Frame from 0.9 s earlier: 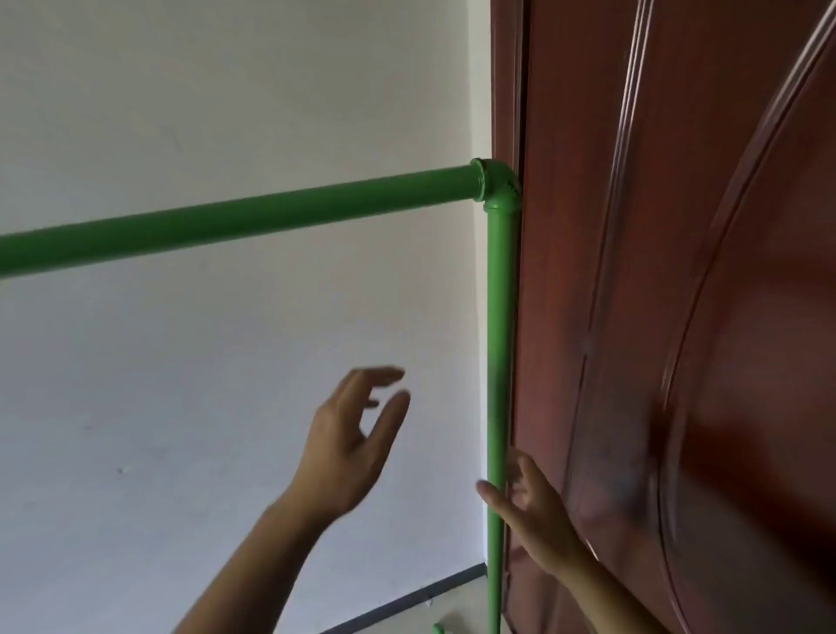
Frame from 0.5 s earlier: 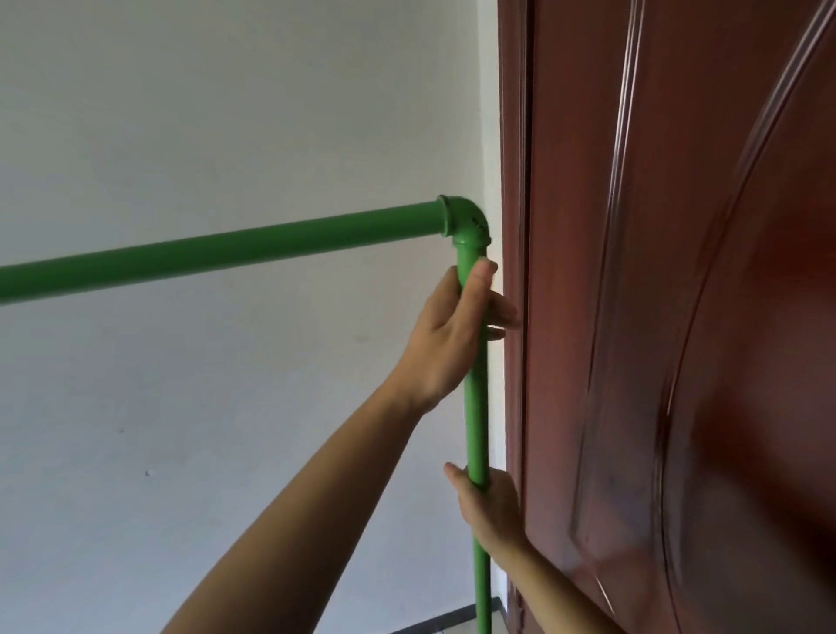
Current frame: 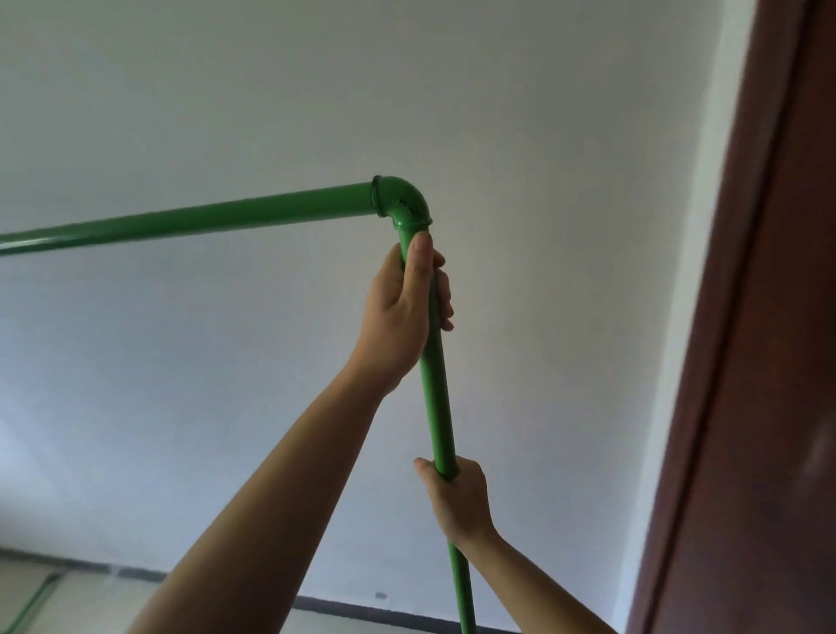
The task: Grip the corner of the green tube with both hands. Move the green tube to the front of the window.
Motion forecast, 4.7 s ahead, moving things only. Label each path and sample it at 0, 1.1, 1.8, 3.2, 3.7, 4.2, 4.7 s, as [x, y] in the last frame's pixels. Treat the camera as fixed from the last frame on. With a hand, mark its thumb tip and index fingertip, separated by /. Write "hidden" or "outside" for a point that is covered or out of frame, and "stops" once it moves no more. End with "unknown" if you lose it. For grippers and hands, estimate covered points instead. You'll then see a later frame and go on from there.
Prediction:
green tube rack: [411, 230] [363, 266] [285, 277] outside outside outside outside
left hand: [422, 237]/[444, 266] [291, 257]/[279, 252] [145, 214]/[141, 247] outside outside unknown
right hand: [419, 464]/[449, 493] [356, 434]/[382, 465] [311, 451]/[342, 474] [23, 411]/[51, 411] outside outside outside

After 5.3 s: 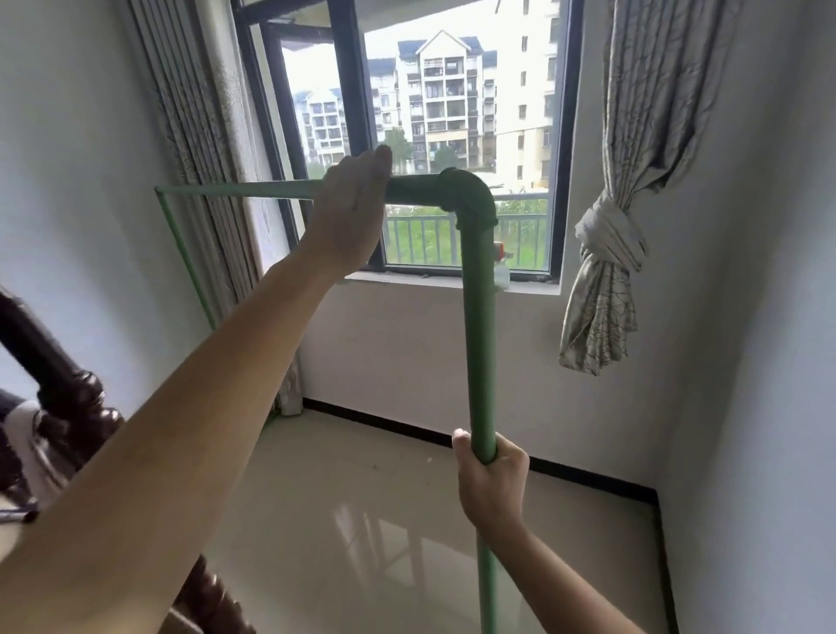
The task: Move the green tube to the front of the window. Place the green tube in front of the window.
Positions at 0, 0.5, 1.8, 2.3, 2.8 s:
green tube rack: [477, 235] [514, 203] [596, 173] [597, 172] [605, 171]
left hand: [380, 151]/[378, 202] [475, 151]/[463, 183] [555, 164]/[542, 157] [556, 162]/[544, 155] [557, 166]/[551, 155]
right hand: [459, 433]/[487, 468] [508, 326]/[532, 346] [567, 254]/[581, 271] [574, 263]/[582, 273] [577, 264]/[586, 275]

